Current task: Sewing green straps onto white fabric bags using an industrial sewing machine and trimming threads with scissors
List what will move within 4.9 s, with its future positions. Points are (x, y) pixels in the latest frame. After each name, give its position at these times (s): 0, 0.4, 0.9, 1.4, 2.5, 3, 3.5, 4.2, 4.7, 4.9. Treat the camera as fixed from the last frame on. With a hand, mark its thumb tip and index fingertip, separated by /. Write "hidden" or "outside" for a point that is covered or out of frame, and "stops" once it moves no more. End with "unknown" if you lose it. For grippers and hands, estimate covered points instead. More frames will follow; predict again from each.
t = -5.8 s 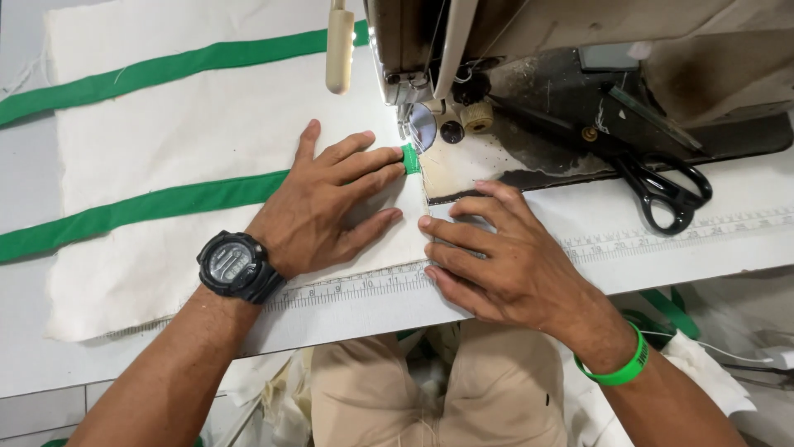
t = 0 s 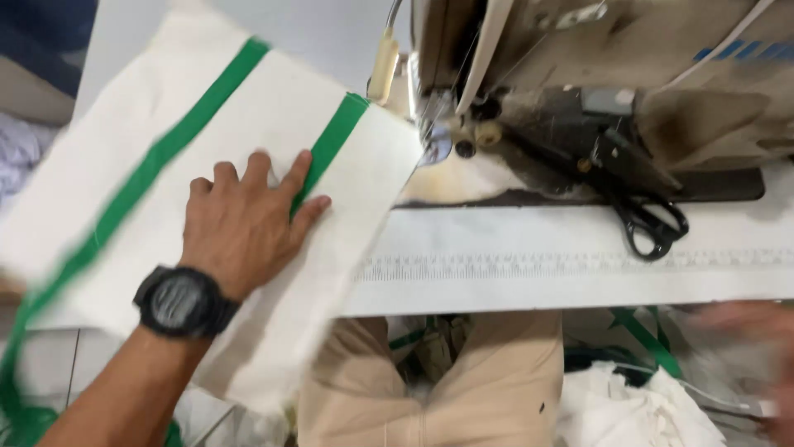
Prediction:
white fabric bag with green straps: (211, 192) (270, 260) (274, 261) (275, 275) (275, 289) (281, 287) (276, 299) (273, 278) (277, 264) (276, 265)
left hand: (322, 203)/(302, 150) (321, 259)/(299, 188) (349, 271)/(345, 210) (394, 291)/(416, 274) (56, 300)/(33, 307) (117, 328)/(122, 340) (104, 333)/(82, 342) (351, 238)/(367, 193) (411, 279)/(424, 233) (384, 257)/(370, 194)
right hand: (755, 443)/(690, 391) (439, 382)/(436, 380) (429, 413)/(439, 413) outside/(384, 446) (412, 316)/(411, 289) (427, 310)/(414, 297) (422, 319)/(416, 294) (436, 317)/(445, 311) (440, 315)/(451, 308) (433, 319)/(440, 294)

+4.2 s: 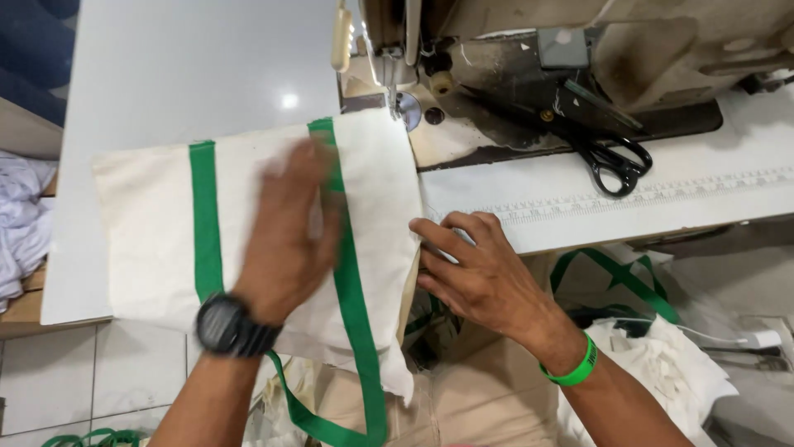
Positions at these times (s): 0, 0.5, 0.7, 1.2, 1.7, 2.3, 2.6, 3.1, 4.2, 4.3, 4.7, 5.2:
white fabric bag with green straps: (263, 242) (266, 233) (266, 236) (277, 247) (273, 255) (260, 256) (269, 237) (259, 235) (250, 189) stops
left hand: (330, 200)/(339, 155) (393, 236)/(402, 194) (367, 220)/(347, 164) (83, 253)/(46, 246) (166, 345)/(163, 347) (130, 344)/(126, 375) (145, 306)/(88, 313) (389, 212)/(394, 156) (374, 153)/(383, 133) (384, 183)/(395, 169) (378, 207)/(387, 180) (381, 211)/(394, 184)
right hand: (420, 268)/(427, 260) (425, 268)/(433, 257) (419, 274)/(421, 246) (418, 275)/(417, 253) (416, 279)/(419, 256) (415, 277)/(417, 252) (419, 279)/(418, 250) (409, 278)/(414, 250) (398, 217)/(401, 187) (398, 216)/(399, 187) (396, 224)/(405, 191) (404, 222)/(403, 185)

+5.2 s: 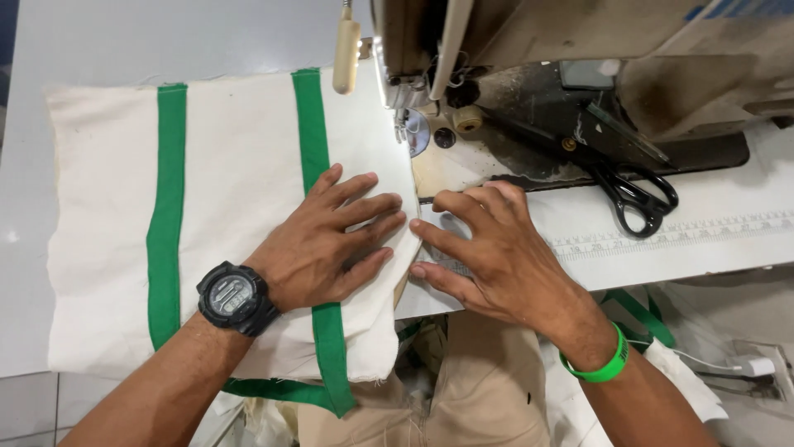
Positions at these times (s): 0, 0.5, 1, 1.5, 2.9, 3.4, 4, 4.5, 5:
white fabric bag with green straps: (233, 226) (240, 213) (238, 194) (243, 170) (237, 183) (242, 187) (97, 267) (158, 408) (182, 391)
black scissors: (591, 161) (591, 161) (591, 161) (591, 161) (591, 161) (591, 161) (585, 173) (578, 250) (429, 337)
left hand: (388, 251)/(405, 220) (390, 243)/(405, 216) (383, 208)/(400, 180) (377, 171)/(395, 145) (419, 187)/(397, 153) (421, 186)/(392, 123) (276, 179)/(217, 126) (338, 322)/(269, 252) (333, 325)/(225, 271)
right hand: (417, 270)/(416, 226) (407, 293)/(422, 257) (410, 253)/(411, 221) (424, 262)/(427, 197) unknown

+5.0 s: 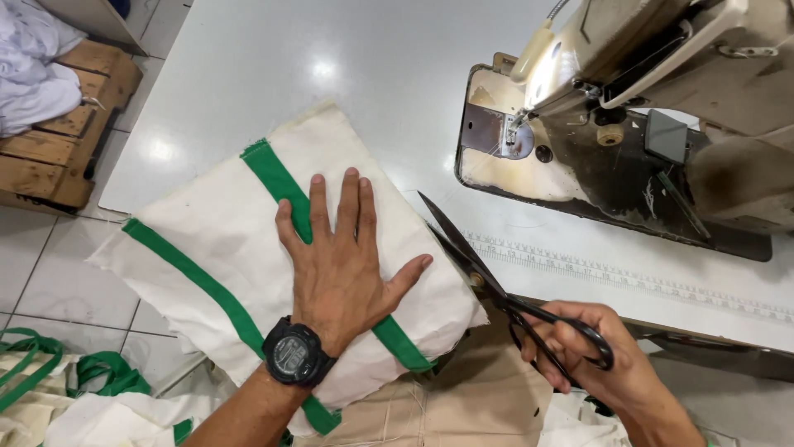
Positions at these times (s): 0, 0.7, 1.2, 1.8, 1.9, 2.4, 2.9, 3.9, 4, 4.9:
white fabric bag with green straps: (292, 267) (218, 141) (248, 182) (307, 204) (338, 206) (340, 203) (366, 186) (353, 195) (354, 207) (352, 205)
black scissors: (502, 298) (607, 234) (602, 220) (618, 208) stops
left hand: (432, 257)/(363, 180) (299, 52)/(264, 7) (314, 201)/(320, 135) (451, 217)/(439, 158) (468, 222)/(471, 174) (493, 175)/(505, 148) (511, 151)/(504, 150) (467, 145)/(466, 108) (468, 168)/(465, 127) (485, 126)/(479, 85)
right hand: (557, 332)/(523, 326) (634, 301)/(638, 269) (629, 268)/(625, 239) (549, 306)/(561, 278) (495, 302)/(507, 270) (480, 265)/(490, 265) (489, 260)/(505, 263) (485, 273)/(505, 279) (488, 293)/(509, 298) (483, 296)/(503, 262)

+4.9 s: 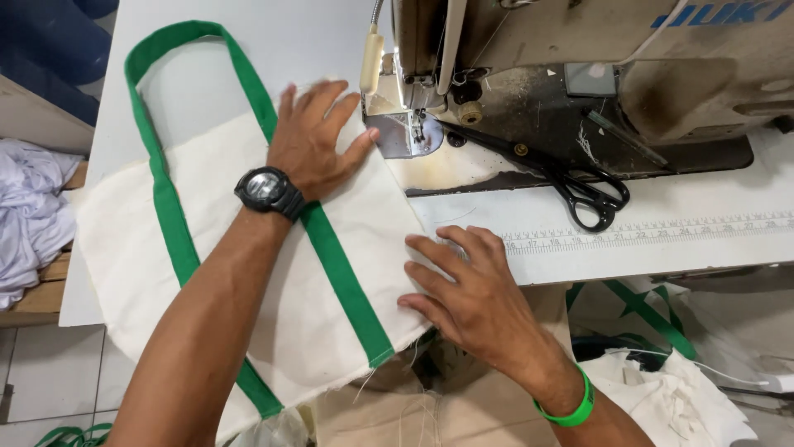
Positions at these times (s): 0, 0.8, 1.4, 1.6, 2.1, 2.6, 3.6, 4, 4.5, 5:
white fabric bag with green straps: (248, 255) (250, 237) (256, 233) (256, 235) (236, 174) (221, 184) (217, 202) (228, 196) (233, 202) (253, 198)
left hand: (372, 131)/(355, 95) (390, 237)/(394, 181) (396, 248)/(404, 193) (374, 218)/(373, 171) (292, 143)/(265, 101) (294, 326)/(292, 238) (390, 421)/(370, 342) (373, 235)/(374, 187) (396, 225)/(376, 163) (362, 192)/(378, 163)
right hand: (398, 301)/(407, 263) (390, 295)/(394, 282) (399, 302)/(402, 283) (400, 304)/(403, 285) (370, 324)/(375, 266) (360, 312)/(367, 278) (396, 293)/(354, 281) (381, 313)/(376, 297) (384, 315)/(396, 291) (397, 270)/(401, 258)

